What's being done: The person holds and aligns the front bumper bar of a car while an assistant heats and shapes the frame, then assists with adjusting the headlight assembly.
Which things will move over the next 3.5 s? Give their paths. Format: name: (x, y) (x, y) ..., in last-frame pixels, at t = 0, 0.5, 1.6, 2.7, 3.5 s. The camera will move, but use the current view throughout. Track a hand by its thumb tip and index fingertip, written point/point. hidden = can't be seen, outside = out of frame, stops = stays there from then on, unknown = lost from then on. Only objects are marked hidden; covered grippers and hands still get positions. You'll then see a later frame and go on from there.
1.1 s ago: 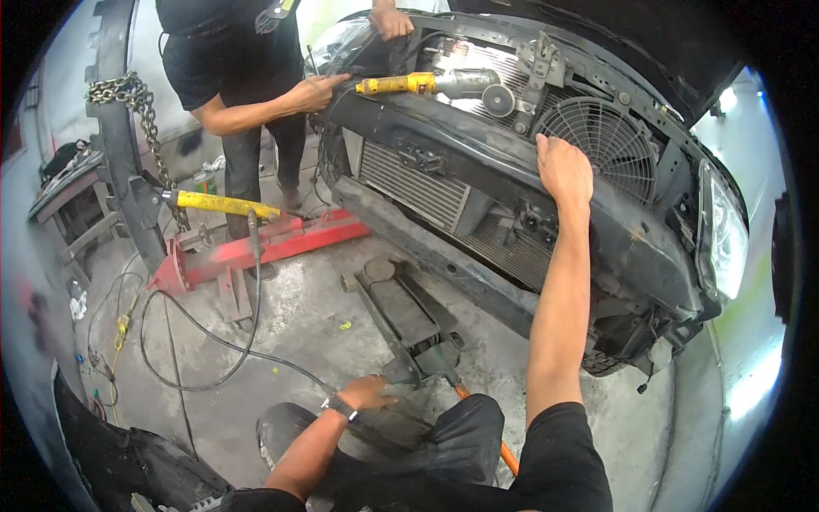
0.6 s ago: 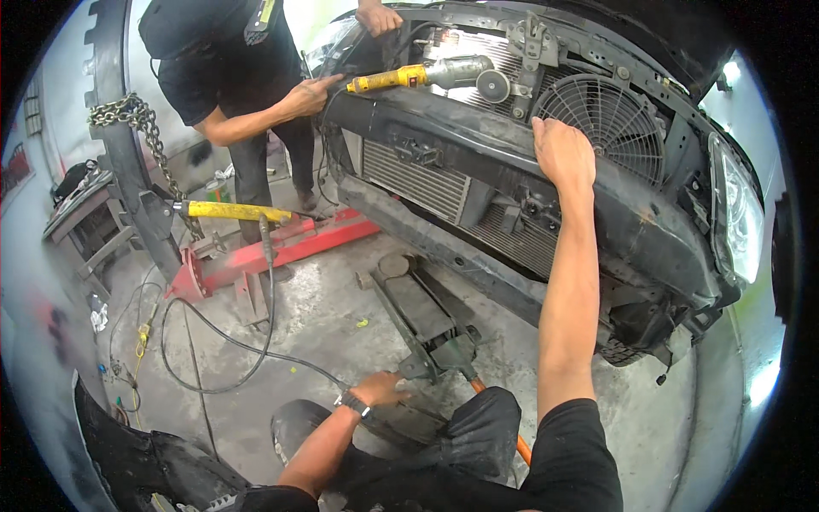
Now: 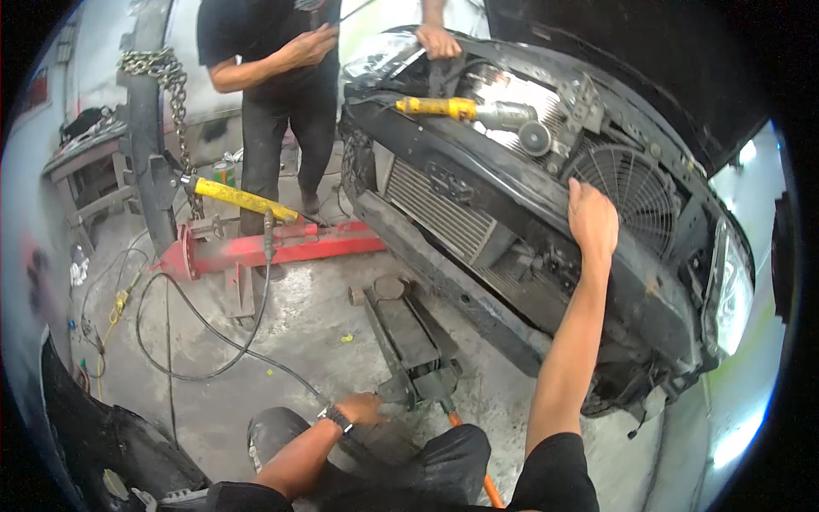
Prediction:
left hand: (389, 418)/(382, 399) (396, 413)/(389, 393) (392, 416)/(387, 397) (382, 415)/(376, 392) (366, 418)/(358, 397)
right hand: (573, 179)/(582, 199) (577, 179)/(585, 199) (576, 179)/(582, 200) (566, 187)/(564, 197) (544, 169)/(544, 182)

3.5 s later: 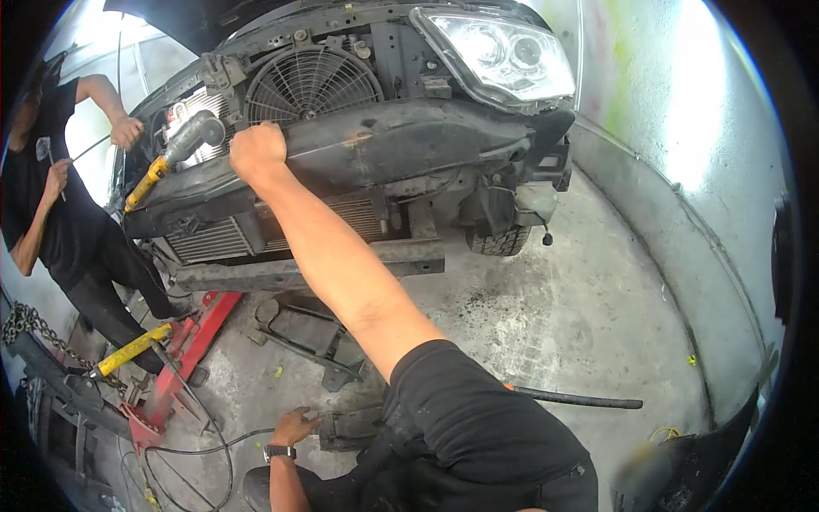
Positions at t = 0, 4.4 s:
left hand: (322, 419)/(308, 409) (227, 230)/(228, 243)
right hand: (233, 144)/(247, 149) (252, 129)/(279, 128)

